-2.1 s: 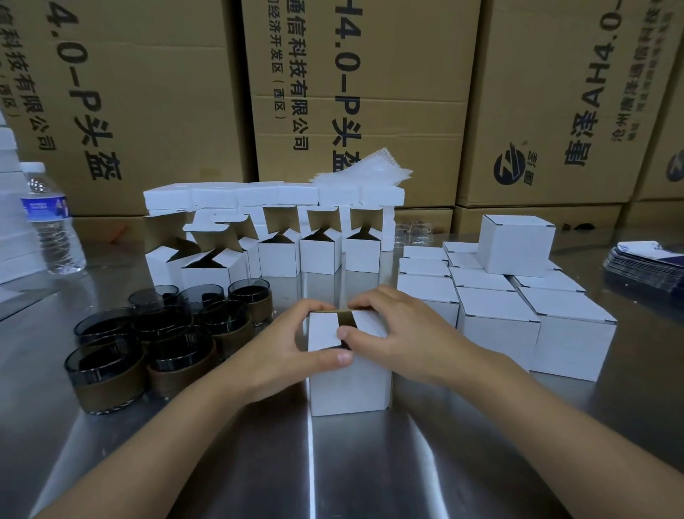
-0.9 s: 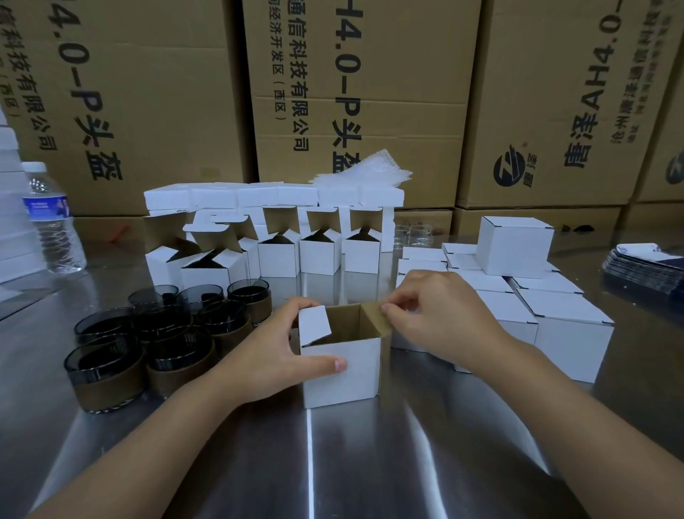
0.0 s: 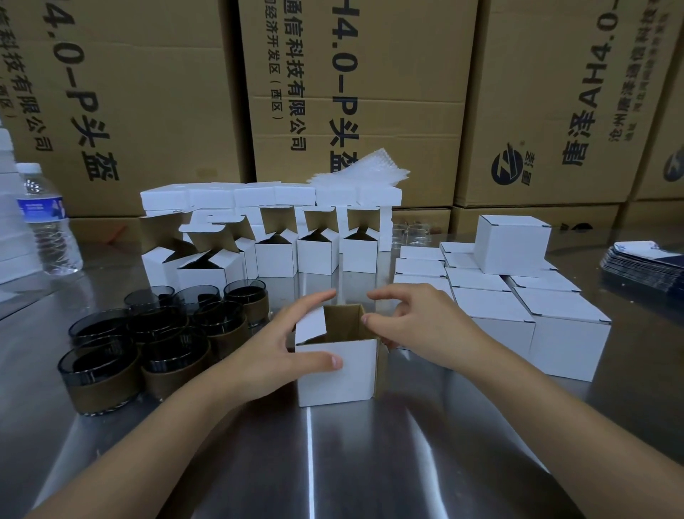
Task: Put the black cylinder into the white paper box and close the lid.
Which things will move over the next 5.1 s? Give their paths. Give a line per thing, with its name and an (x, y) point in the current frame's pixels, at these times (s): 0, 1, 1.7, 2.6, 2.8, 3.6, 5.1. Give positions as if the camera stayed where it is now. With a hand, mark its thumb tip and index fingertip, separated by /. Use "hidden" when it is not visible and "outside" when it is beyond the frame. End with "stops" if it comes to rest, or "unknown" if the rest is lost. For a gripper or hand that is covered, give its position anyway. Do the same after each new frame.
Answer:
left hand: (343, 360)/(343, 289) (280, 290)/(303, 297) (284, 308)/(323, 284) (350, 365)/(327, 286) (346, 365)/(319, 286) (345, 363)/(325, 301) unknown
right hand: (359, 313)/(361, 289) (361, 315)/(361, 306) (364, 313)/(360, 313) (365, 317)/(364, 319) (365, 316)/(362, 317) (364, 317)/(362, 320) (188, 361)/(167, 341)

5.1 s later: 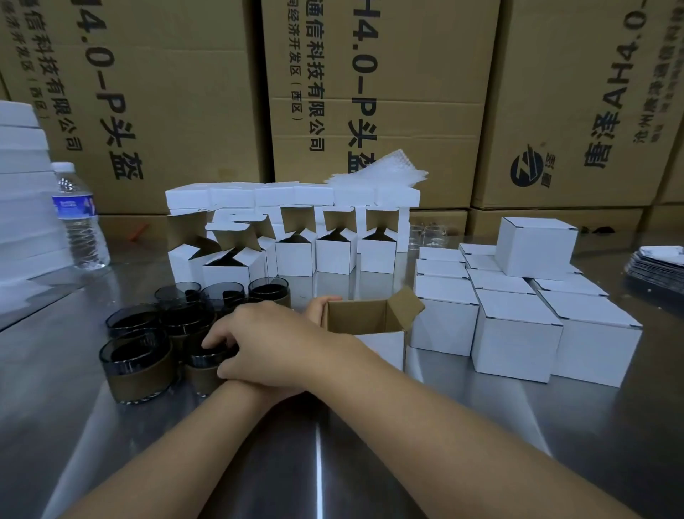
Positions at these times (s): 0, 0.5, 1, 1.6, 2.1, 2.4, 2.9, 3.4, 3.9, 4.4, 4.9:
white paper box: hidden hidden (368, 357) (368, 351) (368, 351) (367, 350) (360, 344) (352, 339) stops
black glass cylinder with brown band: (211, 364) (276, 314) (344, 262) (394, 279) (392, 281) (398, 276) (425, 264) (442, 255) (432, 276) (406, 253) (390, 272)

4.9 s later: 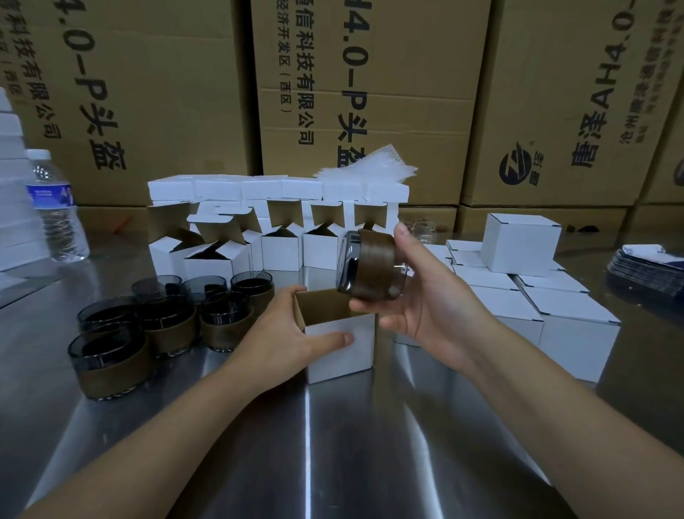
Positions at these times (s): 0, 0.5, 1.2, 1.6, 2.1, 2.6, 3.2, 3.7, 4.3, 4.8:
black glass cylinder with brown band: (372, 265) (386, 253) (365, 273) (346, 288) (341, 293) (334, 309) (332, 322) stops
left hand: (352, 332)/(312, 283) (352, 333)/(311, 282) (354, 337)/(313, 280) (359, 339)/(321, 284) (360, 342)/(328, 291) (361, 346)/(332, 298) (359, 342)/(325, 279) (356, 343)/(320, 281) (356, 345)/(321, 282) (354, 339)/(315, 279)
right hand: (394, 227)/(358, 247) (359, 285)/(360, 273) (347, 292)/(367, 275) (347, 294)/(345, 285) (344, 303)/(343, 286) (351, 314)/(346, 315) (343, 324)/(345, 339) (403, 264)/(390, 250) (356, 296)/(354, 300) (351, 304)/(343, 310)

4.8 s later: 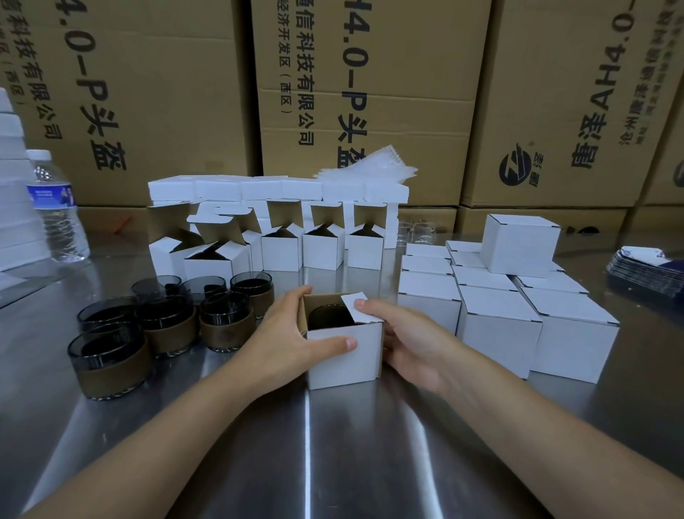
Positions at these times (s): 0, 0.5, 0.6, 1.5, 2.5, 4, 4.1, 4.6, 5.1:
left hand: (353, 339)/(314, 279) (274, 287)/(296, 290) (275, 307)/(298, 295) (313, 301)/(322, 305) (317, 302)/(331, 290) (323, 307)/(325, 300) (322, 307)/(326, 298) (336, 316)/(355, 313) (352, 344)/(358, 308)
right hand: (350, 305)/(342, 310) (352, 304)/(344, 309) (350, 304)/(344, 310) (352, 303)/(342, 310) (363, 306)/(346, 287) (354, 306)/(352, 296) (354, 306)/(352, 296) (353, 301)/(349, 296) (369, 280)/(364, 304)

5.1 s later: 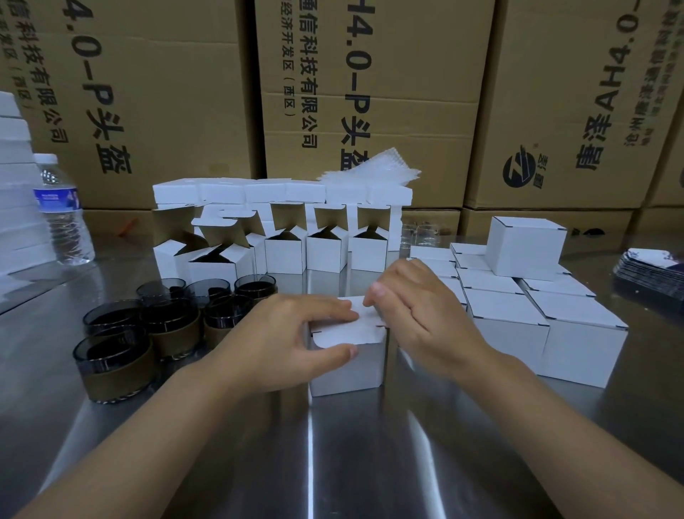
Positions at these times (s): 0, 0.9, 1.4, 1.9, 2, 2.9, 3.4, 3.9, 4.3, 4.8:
left hand: (358, 348)/(362, 311) (347, 309)/(357, 295) (347, 321)/(350, 290) (331, 315)/(353, 293) (331, 315)/(353, 296) (331, 320)/(354, 301) (335, 316)/(355, 303) (329, 304)/(330, 281) (324, 312)/(335, 296) (325, 319)/(338, 299)
right hand: (374, 284)/(369, 307) (371, 308)/(362, 300) (373, 314)/(379, 302) (369, 316)/(366, 302) (368, 317)/(366, 306) (372, 317)/(366, 308) (372, 313)/(367, 311) (362, 294)/(355, 290) (362, 301)/(356, 294) (360, 309)/(349, 299)

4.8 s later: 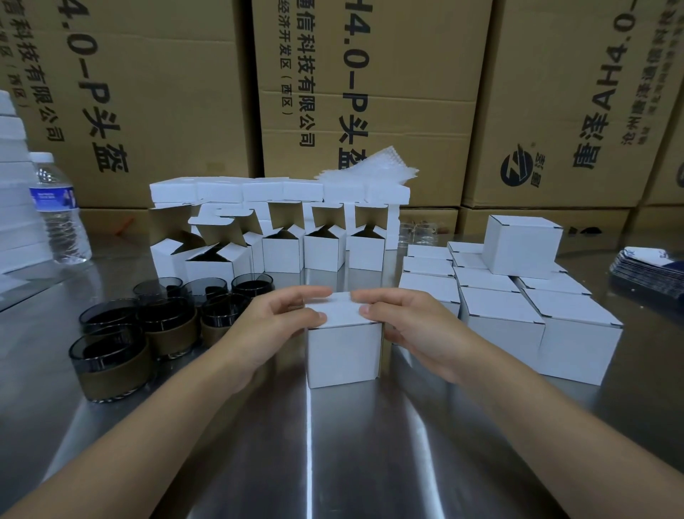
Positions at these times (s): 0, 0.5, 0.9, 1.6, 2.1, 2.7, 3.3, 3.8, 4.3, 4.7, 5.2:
white paper box: (343, 340) (344, 342) (344, 342) (343, 342) (330, 323) (447, 233) (447, 244) (441, 242) stops
left hand: (322, 318)/(335, 297) (342, 312)/(342, 306) (341, 314)/(340, 302) (309, 293)/(327, 293) (263, 270)/(295, 283) (290, 288)/(305, 309) (303, 307)/(314, 325) (347, 333)/(331, 350) (352, 342)/(343, 344) (353, 342)/(342, 343) (354, 338)/(343, 349)
right hand: (357, 308)/(345, 298) (342, 305)/(343, 304) (341, 305)/(343, 307) (297, 356)/(342, 304) (299, 340)/(334, 295) (418, 226)/(452, 204) (410, 221)/(450, 210) (352, 248)/(361, 239) (344, 254)/(349, 222) (327, 265)/(321, 224) (344, 245)/(341, 245)

